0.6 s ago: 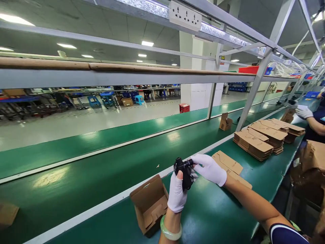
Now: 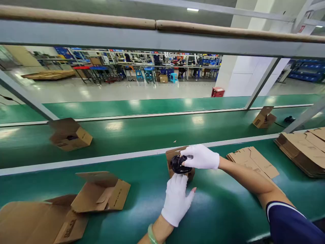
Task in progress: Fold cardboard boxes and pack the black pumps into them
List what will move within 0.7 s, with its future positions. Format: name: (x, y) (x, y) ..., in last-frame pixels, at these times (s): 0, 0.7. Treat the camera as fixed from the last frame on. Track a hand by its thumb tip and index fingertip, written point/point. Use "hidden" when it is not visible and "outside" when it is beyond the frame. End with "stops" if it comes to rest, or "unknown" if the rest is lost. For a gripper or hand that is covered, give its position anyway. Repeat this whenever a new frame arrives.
black pump with cable: (180, 164) (182, 157)
small cardboard box: (179, 163) (181, 150)
left hand: (192, 186)/(188, 173) (179, 164)/(181, 164)
right hand: (185, 162)/(186, 162) (208, 149)/(205, 148)

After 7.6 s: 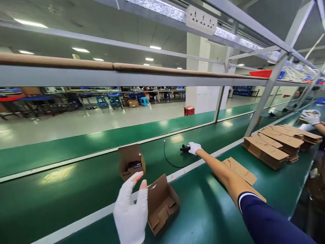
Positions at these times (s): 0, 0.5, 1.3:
black pump with cable: (185, 148) (175, 152) (183, 170)
left hand: (145, 182)/(142, 175) (208, 189)/(203, 176) (196, 171)/(193, 171)
right hand: (188, 150)/(190, 147) (182, 155)/(184, 155) (230, 198)/(226, 201)

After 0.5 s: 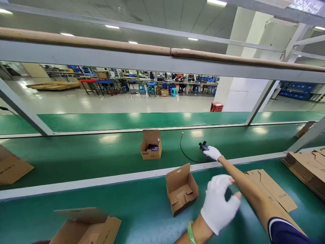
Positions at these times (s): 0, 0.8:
black pump with cable: (204, 146) (221, 168)
left hand: (235, 195)/(231, 181) (228, 172)/(221, 171)
right hand: (204, 151)/(206, 151) (264, 217)/(255, 217)

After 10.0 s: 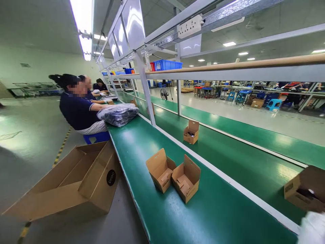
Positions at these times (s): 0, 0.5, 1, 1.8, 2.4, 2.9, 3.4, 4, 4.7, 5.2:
small cardboard box: hidden outside outside (275, 228) stops

